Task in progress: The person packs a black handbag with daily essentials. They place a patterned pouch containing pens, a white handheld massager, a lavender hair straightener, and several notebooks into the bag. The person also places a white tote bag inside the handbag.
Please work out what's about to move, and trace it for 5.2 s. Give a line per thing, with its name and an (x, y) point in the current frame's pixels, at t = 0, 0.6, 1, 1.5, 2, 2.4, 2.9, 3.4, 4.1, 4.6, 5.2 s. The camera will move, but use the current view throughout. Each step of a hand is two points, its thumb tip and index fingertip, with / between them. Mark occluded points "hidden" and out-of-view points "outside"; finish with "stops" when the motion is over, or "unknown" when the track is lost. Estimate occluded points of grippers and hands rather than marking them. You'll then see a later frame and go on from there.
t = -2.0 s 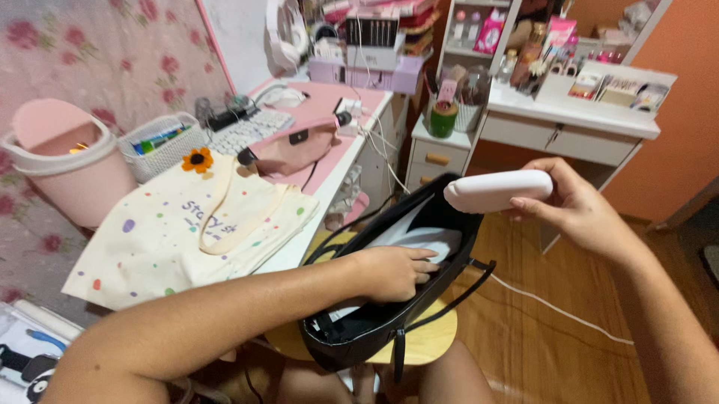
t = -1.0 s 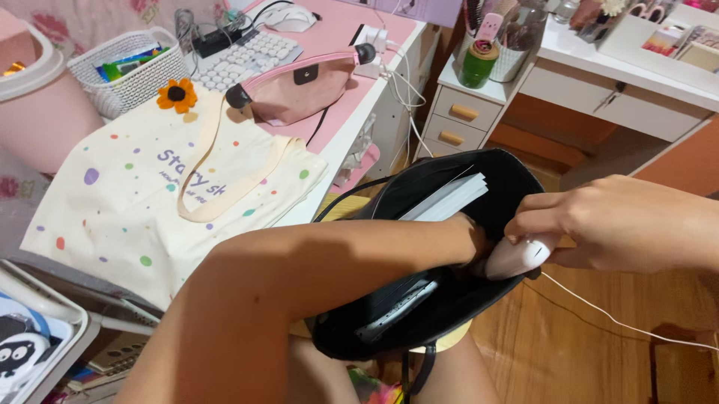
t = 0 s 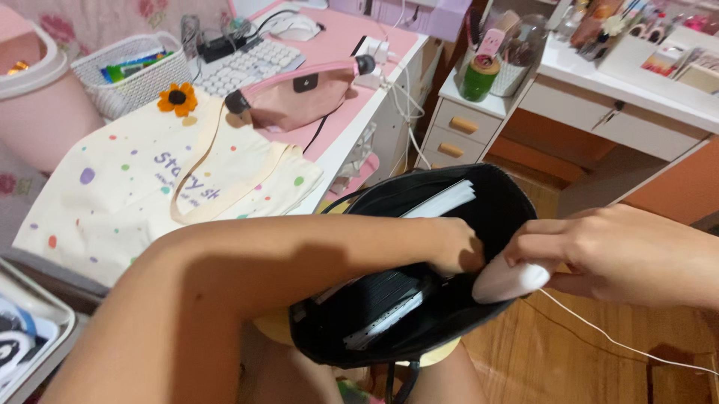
white oblong case: (510, 279) (508, 262) (501, 259) (473, 245) (449, 250) (449, 253) hidden hidden hidden hidden hidden
black handbag: (413, 275) (412, 270) (411, 263) (407, 266) (410, 267) (416, 266) (411, 268) (402, 281) (399, 291) (409, 285) (396, 335)
stack of white papers and notebooks: (433, 208) (432, 212) (402, 219) (394, 225) (372, 247) (371, 245) (369, 258) (401, 274) (433, 354) stops
left hand: (455, 273)/(458, 270) (440, 289)/(443, 278) (435, 244)/(431, 239) (444, 223)/(454, 213) (423, 224)/(440, 212) (422, 219)/(436, 213) (456, 212)/(471, 193) (420, 233)/(444, 176) (397, 209)/(377, 203) (404, 199)/(381, 208) (345, 241)/(347, 225)
right hand: (552, 289)/(516, 260) (546, 268)/(511, 239) (547, 256)/(501, 234) (496, 229)/(483, 230) (462, 235)/(468, 234) (460, 246)/(469, 240) (510, 224)/(481, 211) (523, 276)/(509, 282) (443, 231)/(430, 273) (432, 210)/(424, 235) (442, 233)/(440, 267)

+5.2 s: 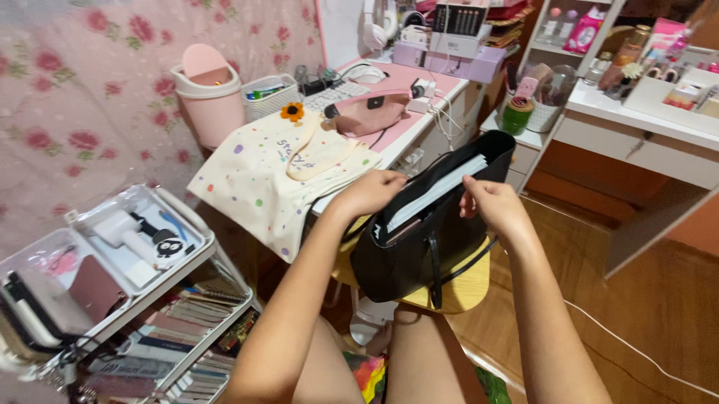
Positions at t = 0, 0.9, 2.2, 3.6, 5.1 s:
cream polka-dot tote bag: (281, 174) (301, 178) (221, 180) (282, 277) (291, 283)
left hand: (401, 183)/(403, 180) (220, 188)/(234, 182) (114, 104)/(154, 141) (200, 235)/(211, 222) (191, 274)/(188, 257)
right hand: (464, 178)/(463, 205) (347, 145)/(335, 139) (139, 83)/(140, 76) (254, 205)/(240, 172) (294, 198)/(260, 177)

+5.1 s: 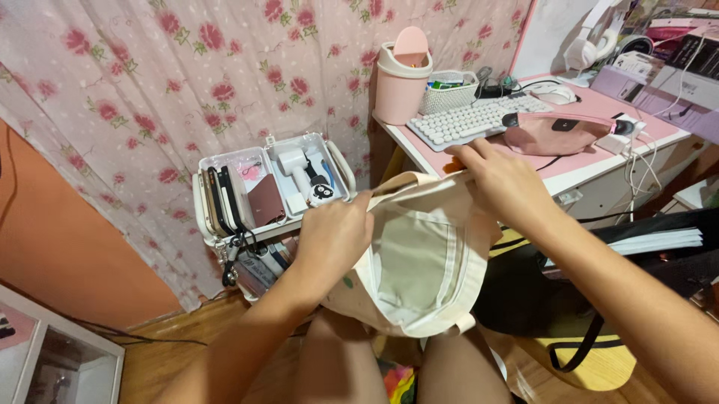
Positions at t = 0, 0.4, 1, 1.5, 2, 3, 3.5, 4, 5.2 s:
cream polka-dot tote bag: (413, 256) (424, 249) (430, 132) (559, 61) (515, 176) (575, 149) (511, 209) (509, 203) (516, 204)
left hand: (366, 209)/(365, 195) (354, 218)/(350, 216) (376, 42)/(373, 52) outside (500, 116)/(501, 105) (562, 66)/(544, 84) (513, 222)/(511, 213) (519, 219)/(507, 201) (305, 262)/(284, 247)
right hand: (471, 180)/(451, 149) (470, 172)/(462, 155) (568, 63)/(564, 33) outside (580, 185)/(595, 144) (718, 50)/outside (650, 197)/(655, 183) (629, 198)/(631, 173) (334, 245)/(333, 242)

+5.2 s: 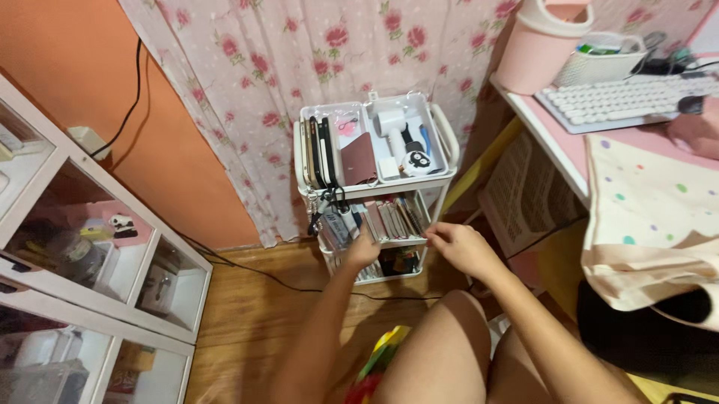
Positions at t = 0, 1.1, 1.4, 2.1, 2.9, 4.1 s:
left hand: (379, 242)/(360, 221) (371, 220)/(351, 213) (369, 225)/(353, 207) (380, 229)/(355, 208) (386, 211)/(368, 203) (369, 211)/(364, 223)
right hand: (428, 238)/(426, 233) (423, 251)/(420, 250) (395, 230)/(389, 215) (383, 221)/(363, 200) (395, 215)/(380, 197) (395, 216)/(374, 201)

